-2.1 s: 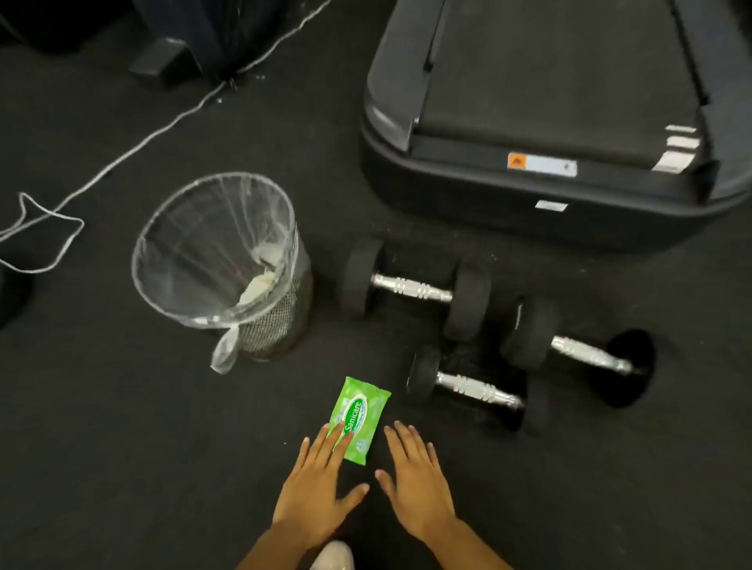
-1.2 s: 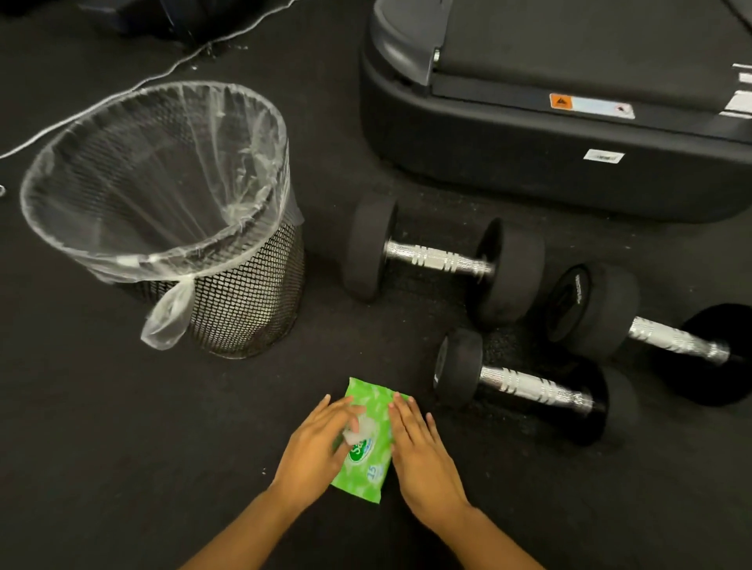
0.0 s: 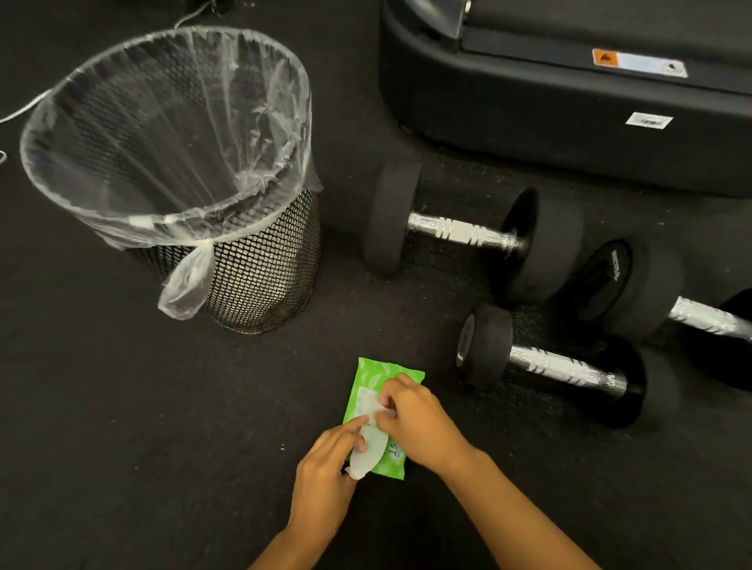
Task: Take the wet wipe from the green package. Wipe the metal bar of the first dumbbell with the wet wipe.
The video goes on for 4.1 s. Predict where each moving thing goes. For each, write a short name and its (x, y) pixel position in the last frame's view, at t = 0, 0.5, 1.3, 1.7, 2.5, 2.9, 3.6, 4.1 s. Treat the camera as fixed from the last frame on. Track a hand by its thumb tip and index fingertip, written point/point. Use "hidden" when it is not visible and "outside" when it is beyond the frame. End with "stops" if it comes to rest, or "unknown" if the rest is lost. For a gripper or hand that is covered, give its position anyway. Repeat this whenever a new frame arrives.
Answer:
green wet wipe package: (381, 417) (407, 404) (402, 374) stops
white wet wipe: (371, 405) (400, 393) (457, 193) (423, 219) (418, 222) stops
left hand: (365, 469)/(367, 450) (377, 460)/(384, 424) (430, 249)/(426, 220) (418, 226)/(421, 162) (423, 226)/(423, 161) (423, 226)/(424, 160) (423, 250)/(425, 161) (420, 251)/(424, 161)
right hand: (378, 409)/(382, 404) (403, 385)/(404, 389) (467, 188)/(451, 177) (429, 216)/(418, 217) (423, 216)/(414, 220) (421, 212)/(417, 218) (422, 217)/(415, 212) (422, 221)/(414, 215)

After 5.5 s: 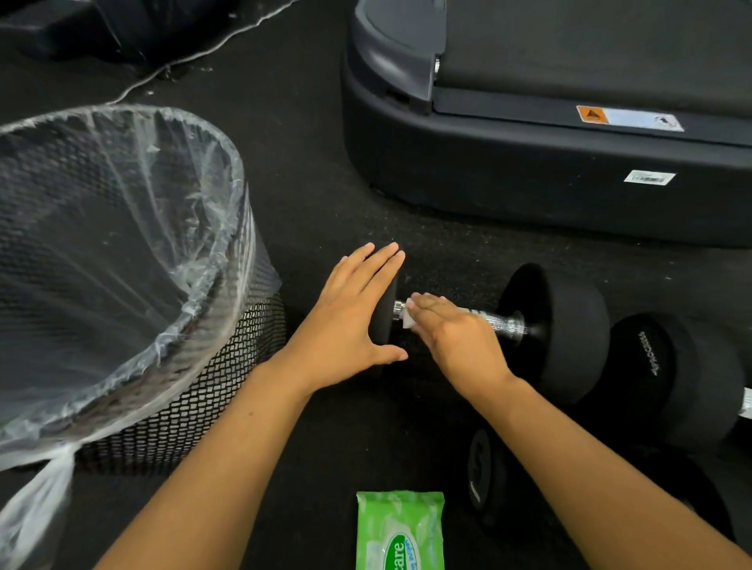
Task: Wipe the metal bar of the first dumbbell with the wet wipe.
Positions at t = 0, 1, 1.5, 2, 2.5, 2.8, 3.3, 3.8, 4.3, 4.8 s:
white wet wipe: (411, 316) (418, 305) (417, 309) (420, 312) (423, 315) (420, 325) (477, 304) (465, 318) (459, 307) (461, 305)
left hand: (412, 353)/(405, 245) (410, 353)/(403, 245) (411, 353)/(402, 245) (411, 351)/(402, 245) (412, 353)/(403, 246) (431, 348)/(403, 245) (474, 305)/(479, 272) (448, 327)/(463, 299) (446, 315)/(464, 306) (455, 308)/(457, 300)
right hand: (420, 335)/(413, 304) (424, 300)/(419, 307) (431, 312)/(413, 298) (433, 314)/(410, 282) (446, 323)/(414, 293) (443, 326)/(408, 298) (486, 304)/(496, 274) (531, 303)/(556, 262) (532, 307)/(554, 268) (531, 311)/(555, 269)

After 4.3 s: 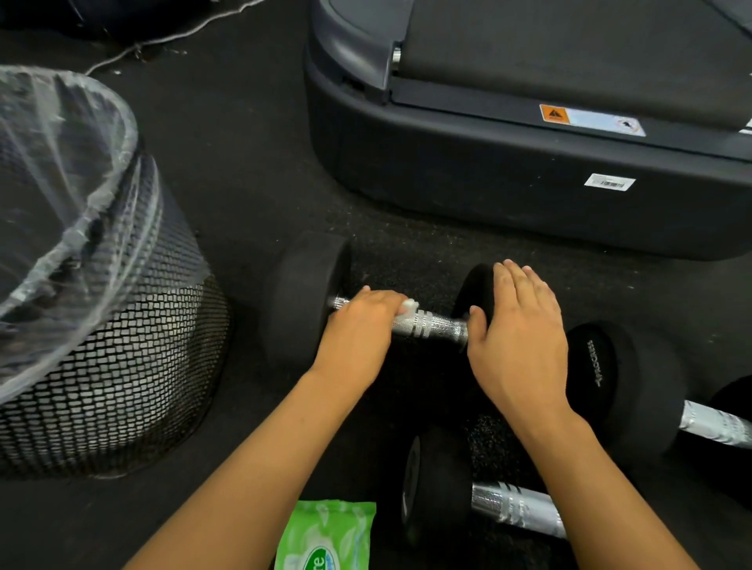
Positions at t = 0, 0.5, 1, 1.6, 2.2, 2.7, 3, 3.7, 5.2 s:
white wet wipe: (407, 308) (409, 305) (431, 315) (422, 330) (423, 326) (421, 321) (431, 316) (408, 324) (419, 314)
left hand: (392, 316)/(412, 307) (402, 309)/(405, 300) (426, 315)/(436, 305) (409, 336)/(421, 315) (408, 329)/(421, 308) (407, 326)/(420, 313) (417, 320)/(431, 316) (391, 338)/(401, 310) (397, 323)/(411, 304)

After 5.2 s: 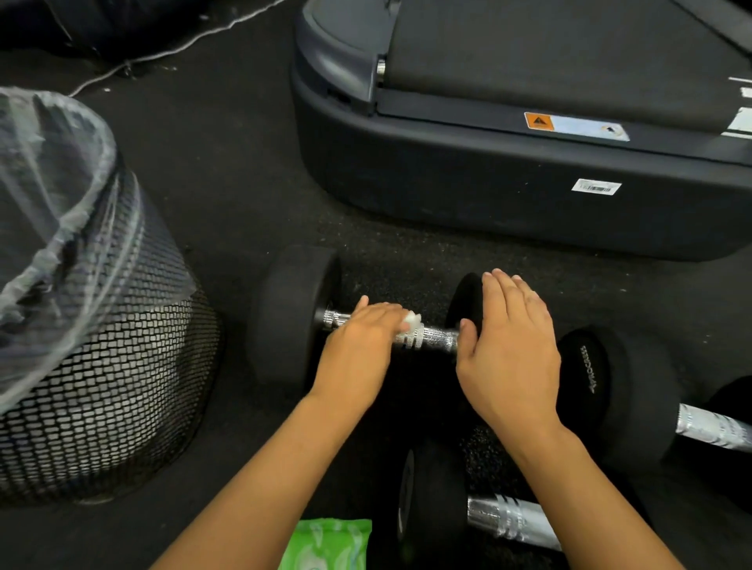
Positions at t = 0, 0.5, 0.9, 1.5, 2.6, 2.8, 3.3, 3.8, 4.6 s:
white wet wipe: (410, 324) (424, 330) (409, 325) (388, 353) (383, 323) (388, 327) (386, 327) (369, 325) (360, 321)
left hand: (387, 334)/(402, 314) (412, 339)/(423, 322) (398, 330)/(408, 311) (389, 371)/(392, 300) (333, 342)/(325, 260) stops
right hand: (469, 324)/(493, 279) (468, 326)/(492, 282) (467, 325)/(492, 279) (391, 350)/(376, 343) (397, 329)/(382, 322) (400, 336)/(384, 323) (393, 349)/(382, 329) (382, 347)/(370, 336) (372, 340)/(365, 336)

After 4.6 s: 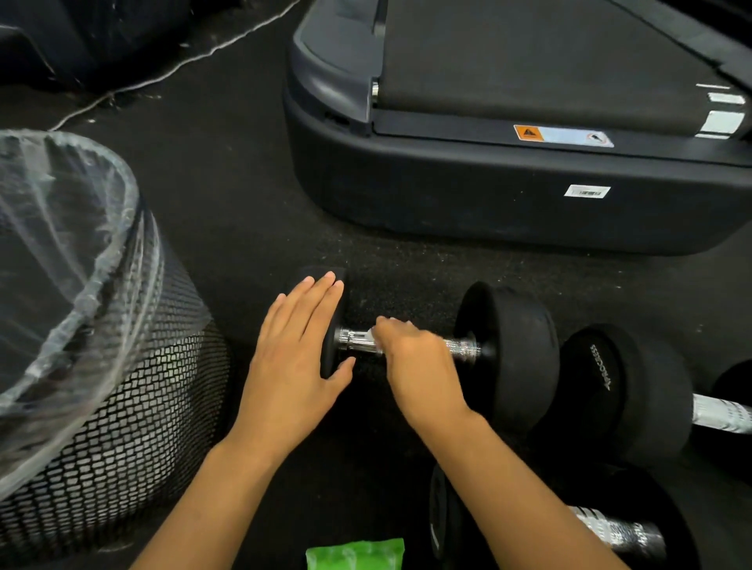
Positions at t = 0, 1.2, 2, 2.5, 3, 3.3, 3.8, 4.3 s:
white wet wipe: (376, 337) (413, 342) (355, 341) (403, 336) (393, 337) (427, 351) (459, 348) (463, 334)
left hand: (351, 362)/(338, 280) (351, 362)/(338, 281) (350, 362)/(337, 280) (353, 363)/(340, 282) (363, 362)/(339, 281) (448, 377)/(442, 307) (455, 350)/(465, 341) (464, 318)/(463, 327)
right hand: (389, 355)/(382, 352) (427, 373)/(411, 354) (374, 360)/(360, 350) (421, 344)/(404, 334) (408, 372)/(388, 351) (446, 361)/(421, 351) (494, 318)/(499, 285) (497, 319)/(500, 287)

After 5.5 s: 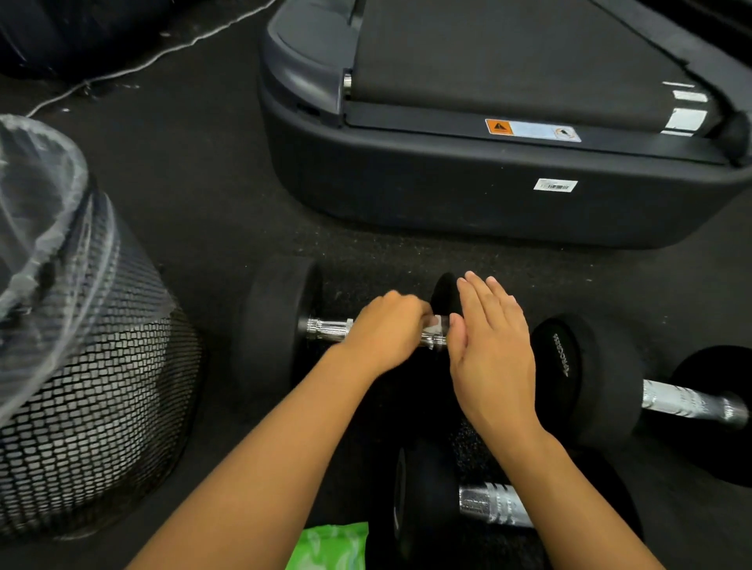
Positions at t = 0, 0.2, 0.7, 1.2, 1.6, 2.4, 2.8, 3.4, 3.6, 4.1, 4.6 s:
white wet wipe: (434, 326) (431, 338) (435, 330) (436, 332) (423, 324) (423, 345) (433, 336) (421, 343) (424, 343) (433, 342) (381, 339)
left hand: (429, 310)/(429, 318) (426, 332)/(431, 325) (421, 323)/(427, 319) (422, 330)/(430, 329) (424, 311)/(414, 318) (416, 349)/(426, 328) (426, 330)/(423, 333) (423, 347)/(424, 335) (422, 348)/(425, 333) (425, 345)/(441, 322) (380, 348)/(380, 268)
right hand: (458, 311)/(465, 281) (459, 311)/(466, 281) (459, 311)/(466, 280) (458, 312)/(466, 281) (459, 312)/(466, 281) (458, 313)/(466, 281) (459, 313)/(467, 281) (457, 316)/(465, 283) (458, 316)/(466, 283) (456, 313)/(462, 286) (392, 349)/(382, 324)

